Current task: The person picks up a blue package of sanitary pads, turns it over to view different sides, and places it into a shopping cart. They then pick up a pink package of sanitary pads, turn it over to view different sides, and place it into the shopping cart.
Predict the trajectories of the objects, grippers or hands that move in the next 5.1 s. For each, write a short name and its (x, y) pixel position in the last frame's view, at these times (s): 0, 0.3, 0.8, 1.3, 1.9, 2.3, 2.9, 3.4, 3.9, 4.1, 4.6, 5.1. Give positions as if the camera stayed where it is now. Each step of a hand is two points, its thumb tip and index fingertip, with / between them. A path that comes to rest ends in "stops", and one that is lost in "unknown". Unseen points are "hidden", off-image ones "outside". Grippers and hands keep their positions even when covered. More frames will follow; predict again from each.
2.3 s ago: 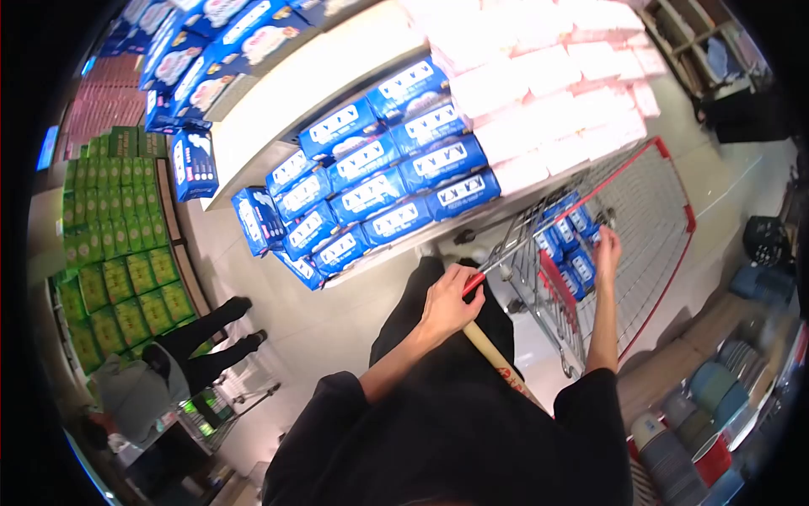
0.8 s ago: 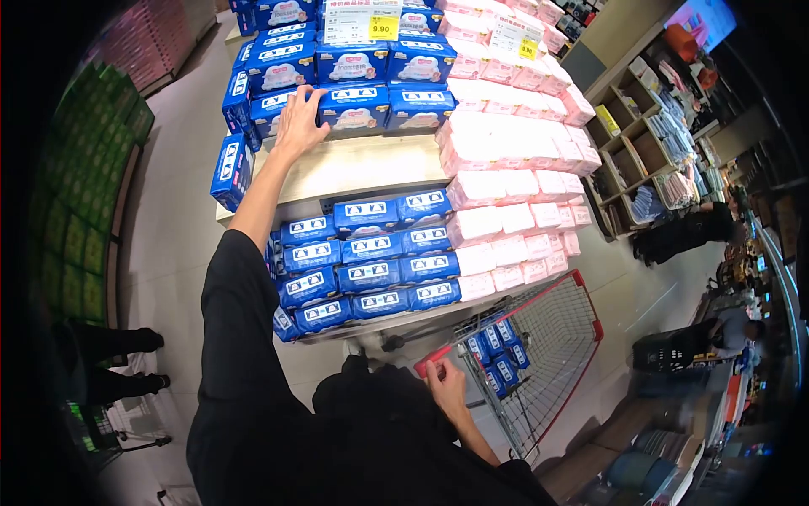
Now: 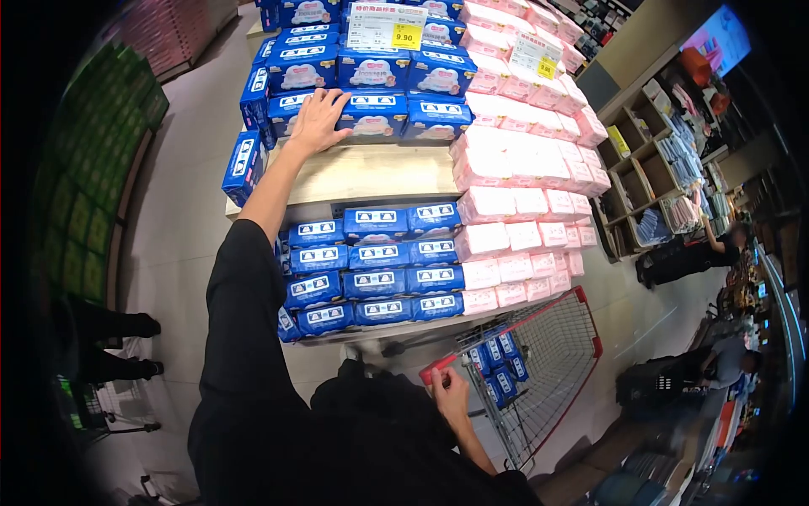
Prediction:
blue sanitary pad package: (372, 115) (372, 115) (371, 108) (370, 96) (362, 210) (381, 342) (378, 346) (376, 351) (378, 357) (380, 356) (371, 357) (404, 372)
left hand: (345, 130)/(348, 93) (347, 131)/(352, 96) (348, 125)/(350, 92) (351, 113)/(347, 82) (341, 213)/(334, 173) (351, 334)/(351, 292) (300, 310)/(339, 301) (298, 315)/(339, 316) (301, 324)/(340, 316) (308, 339)/(334, 310) (336, 373)/(327, 301) (367, 348)/(370, 306)
right hand: (434, 370)/(438, 377) (440, 367)/(444, 374) (441, 366)/(445, 373) (442, 365)/(446, 371) (450, 362)/(467, 357) (402, 384)/(435, 306) (410, 357)/(406, 312) (413, 353)/(403, 327) (411, 367)/(407, 329) (406, 391)/(419, 325) (409, 402)/(439, 311) (397, 395)/(417, 326)

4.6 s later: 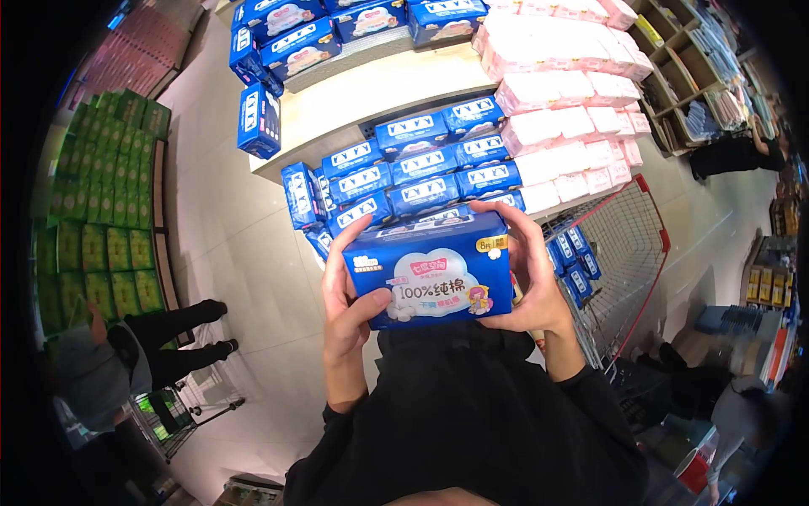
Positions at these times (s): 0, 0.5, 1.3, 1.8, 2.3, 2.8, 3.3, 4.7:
blue sanitary pad package: (429, 272) (472, 283) (428, 278) (432, 271) (441, 264) (448, 266) (483, 278) (448, 260)
left hand: (387, 297)/(364, 217) (419, 260)/(418, 214) (378, 293)/(376, 234) (316, 279)/(367, 244) (340, 261)/(394, 236) (347, 278)/(390, 243) (454, 357)/(449, 252) (428, 313)/(359, 214)
right hand: (477, 317)/(496, 200) (461, 311)/(474, 224) (461, 305)/(493, 214) (486, 312)/(499, 212) (499, 276)/(491, 217) (513, 270)/(500, 207) (571, 219)/(516, 185) (495, 288)/(503, 206)

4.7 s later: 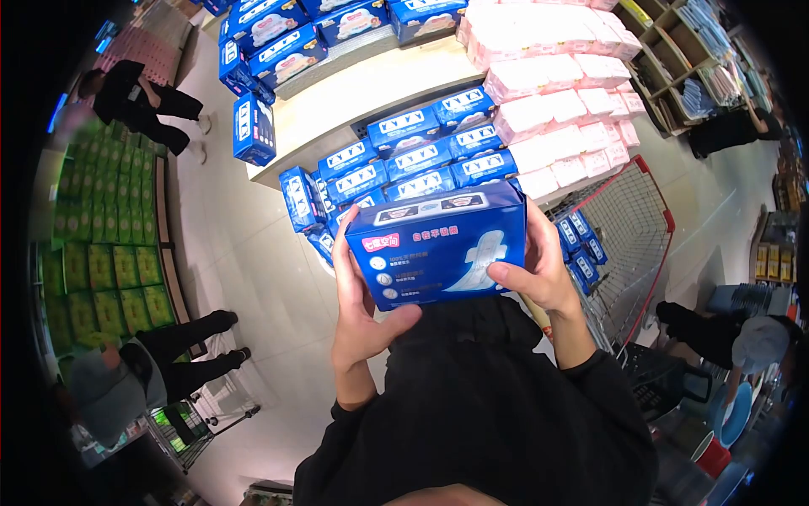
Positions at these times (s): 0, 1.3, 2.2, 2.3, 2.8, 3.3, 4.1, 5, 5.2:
blue sanitary pad package: (437, 247) (458, 265) (429, 266) (432, 268) (446, 266) (454, 301) (433, 276) (452, 273) (453, 277)
left hand: (421, 300)/(348, 208) (492, 324)/(423, 257) (413, 257)/(427, 221) (418, 260)/(430, 221) (442, 284)/(403, 205) (428, 325)/(390, 251) (411, 295)/(345, 257) (435, 320)/(385, 247) (435, 323)/(388, 250)
right hand: (487, 272)/(490, 190) (505, 234)/(460, 213) (459, 310)/(465, 212) (460, 305)/(468, 214) (469, 304)/(468, 225) (530, 259)/(447, 232) (527, 275)/(474, 201) (508, 294)/(505, 212) (507, 297)/(501, 217)

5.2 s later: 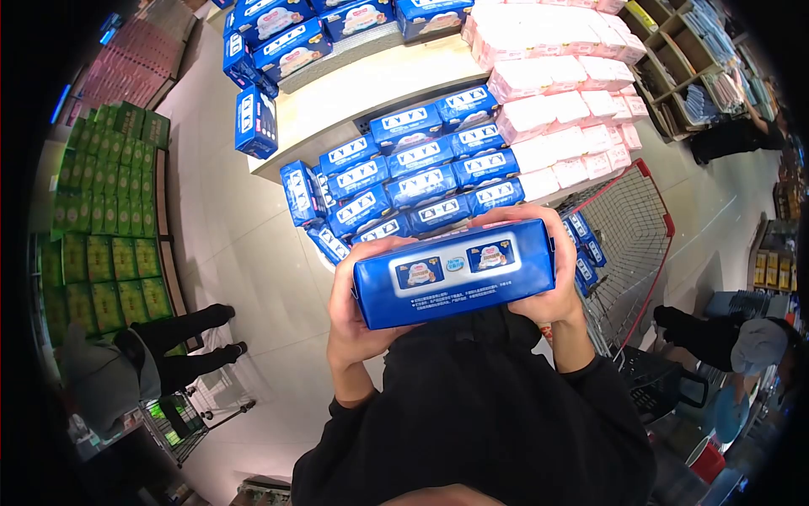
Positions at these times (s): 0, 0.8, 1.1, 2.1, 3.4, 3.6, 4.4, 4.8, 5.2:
blue sanitary pad package: (454, 273) (421, 268) (425, 292) (477, 289) (593, 257) stops
blue sanitary pad package: (434, 16) (434, 16) (434, 16) (434, 16) (434, 16) (434, 16) (427, 14) (420, 177) (401, 233)
wire shopping cart with red trim: (608, 252) (608, 252) (608, 252) (608, 252) (606, 228) (613, 220) (609, 244) stops
left hand: (435, 318)/(389, 244) (351, 252)/(362, 203) (411, 259)/(445, 239) (482, 290)/(486, 240) (545, 270)/(546, 263) (547, 257)/(547, 251) (412, 34)/(400, 8) (386, 188)/(339, 148) (312, 255)/(324, 216)
right hand: (508, 294)/(504, 214) (465, 351)/(475, 222) (446, 330)/(459, 230) (492, 305)/(496, 249) (603, 254)/(601, 270) (609, 245)/(615, 256) (562, 239)/(563, 235) (493, 220)/(510, 135) (478, 183)/(430, 179)

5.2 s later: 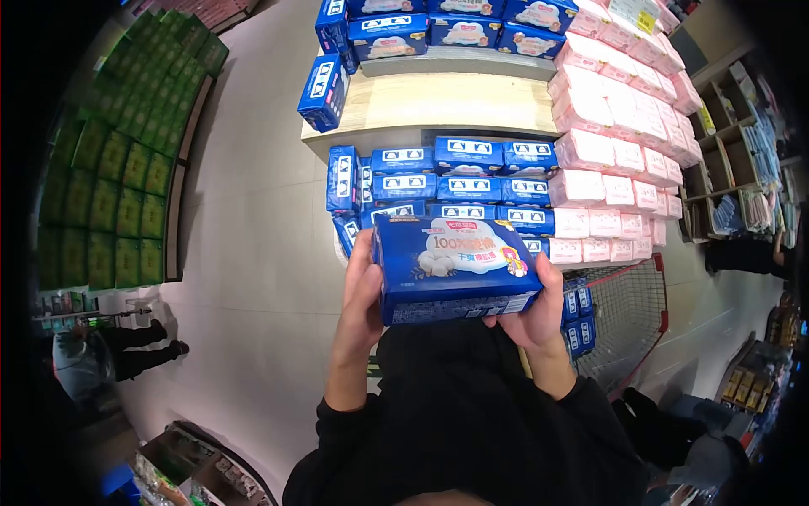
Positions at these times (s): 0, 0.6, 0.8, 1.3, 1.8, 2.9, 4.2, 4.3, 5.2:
blue sanitary pad package: (456, 269) (464, 274) (472, 306) (479, 316) (480, 270) (445, 305) (464, 280) (471, 280) (479, 280)
left hand: (368, 263)/(383, 223) (362, 268)/(391, 234) (412, 343)/(398, 236) (416, 351)/(422, 274) (429, 294)/(381, 259) (393, 362)/(408, 247) (438, 345)/(385, 232) (431, 343)/(386, 229) (410, 301)/(406, 221)
right hand: (544, 252)/(496, 227) (528, 307)/(518, 234) (519, 354)/(532, 239) (500, 357)/(522, 265) (489, 325)/(541, 255) (527, 286)/(517, 231) (537, 270)/(527, 235) (542, 285)/(544, 238) (500, 342)/(554, 233)

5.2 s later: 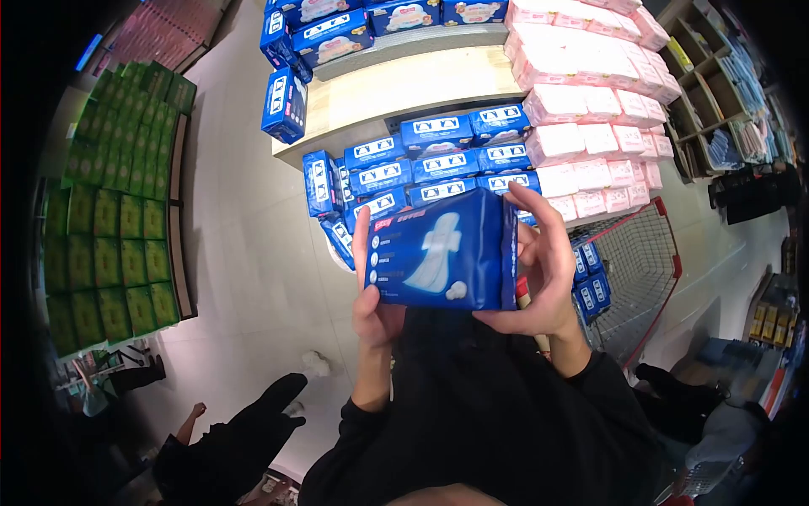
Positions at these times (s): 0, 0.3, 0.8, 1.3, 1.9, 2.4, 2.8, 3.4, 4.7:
blue sanitary pad package: (440, 250) (440, 262) (417, 256) (425, 256) (520, 277) (620, 276) (603, 281) (637, 260) (637, 260)
wire shopping cart with red trim: (618, 281) (618, 281) (618, 281) (618, 281) (618, 281) (612, 277) (615, 270) (629, 275) (673, 259)
left hand: (373, 284)/(369, 209) (393, 311)/(389, 230) (355, 269)/(369, 222) (421, 303)/(352, 221) (484, 290)/(510, 257) (530, 326)/(541, 302) (531, 325)/(539, 303) (534, 319)/(546, 302) (625, 312)/(619, 297)
right hand: (474, 311)/(508, 187) (495, 270)/(493, 189) (469, 247)/(477, 206) (470, 287)/(488, 209) (530, 293)/(534, 251) (613, 289)/(632, 282) (574, 298)/(593, 294) (596, 318)/(601, 311) (621, 312)/(629, 318)

